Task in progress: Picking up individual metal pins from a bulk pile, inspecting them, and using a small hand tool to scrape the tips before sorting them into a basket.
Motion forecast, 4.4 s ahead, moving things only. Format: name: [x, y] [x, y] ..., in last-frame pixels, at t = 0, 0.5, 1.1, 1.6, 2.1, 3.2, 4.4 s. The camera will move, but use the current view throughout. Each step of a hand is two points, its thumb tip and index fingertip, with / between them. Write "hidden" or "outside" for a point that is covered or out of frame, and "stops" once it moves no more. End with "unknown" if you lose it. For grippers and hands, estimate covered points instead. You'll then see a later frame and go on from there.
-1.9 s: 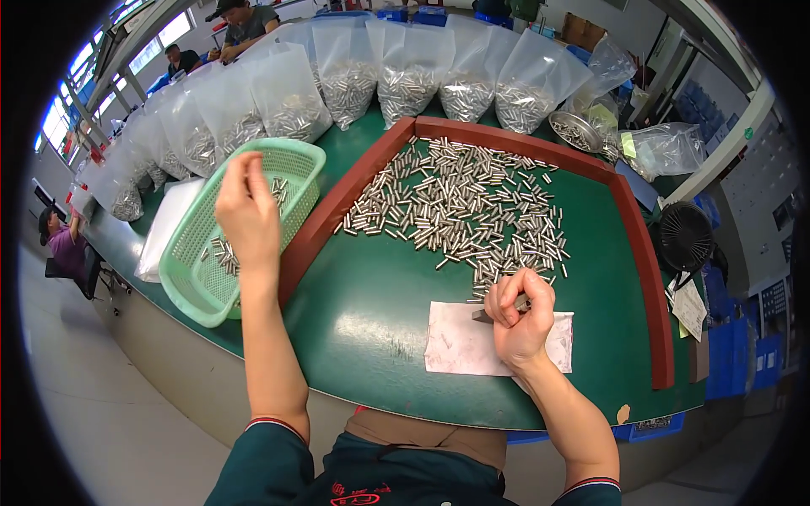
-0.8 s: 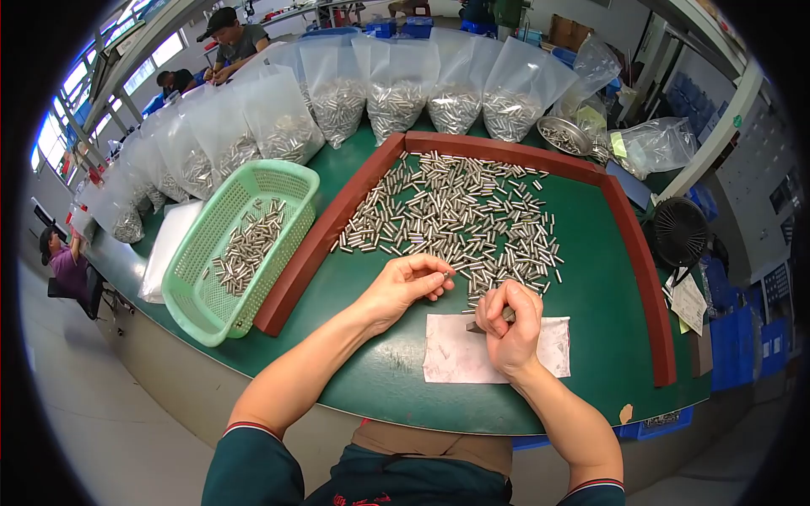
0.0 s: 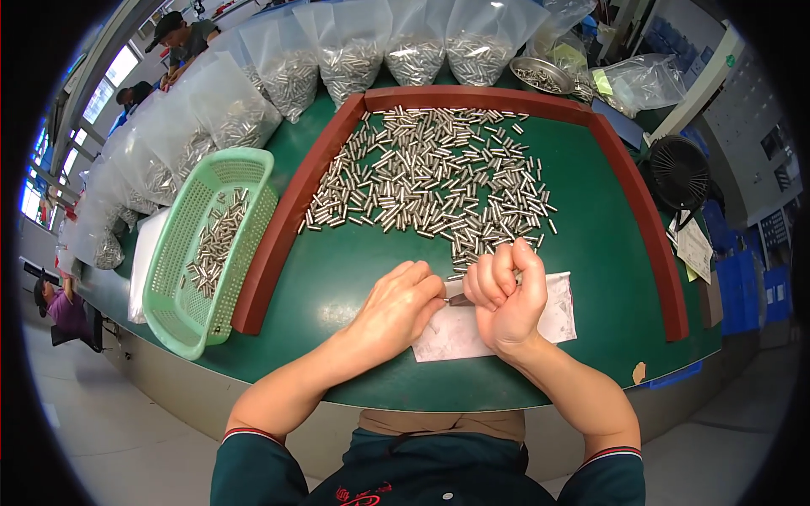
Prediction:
small metal pin: [445, 301] [446, 301] [445, 297] [447, 290] [428, 257] [400, 237] [425, 231]
left hand: [435, 304]/[432, 299] [434, 303]/[432, 299] [436, 304]/[431, 300] [435, 292]/[431, 286] [420, 260]/[426, 252] [388, 222]/[403, 227] [417, 237]/[420, 230]

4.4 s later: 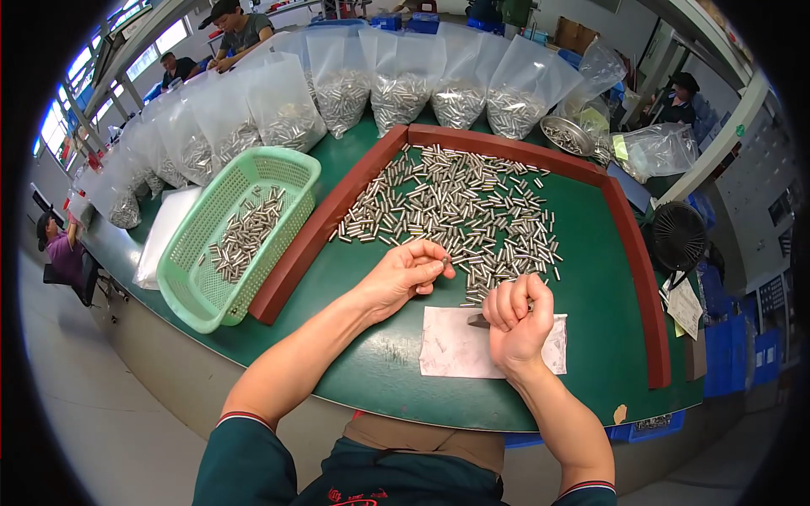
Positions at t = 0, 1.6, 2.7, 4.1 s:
small metal pin: [447, 261] [457, 332] hidden [459, 283]
left hand: [440, 265]/[442, 259] [448, 334]/[440, 326] [473, 307]/[453, 300] [454, 285]/[463, 284]

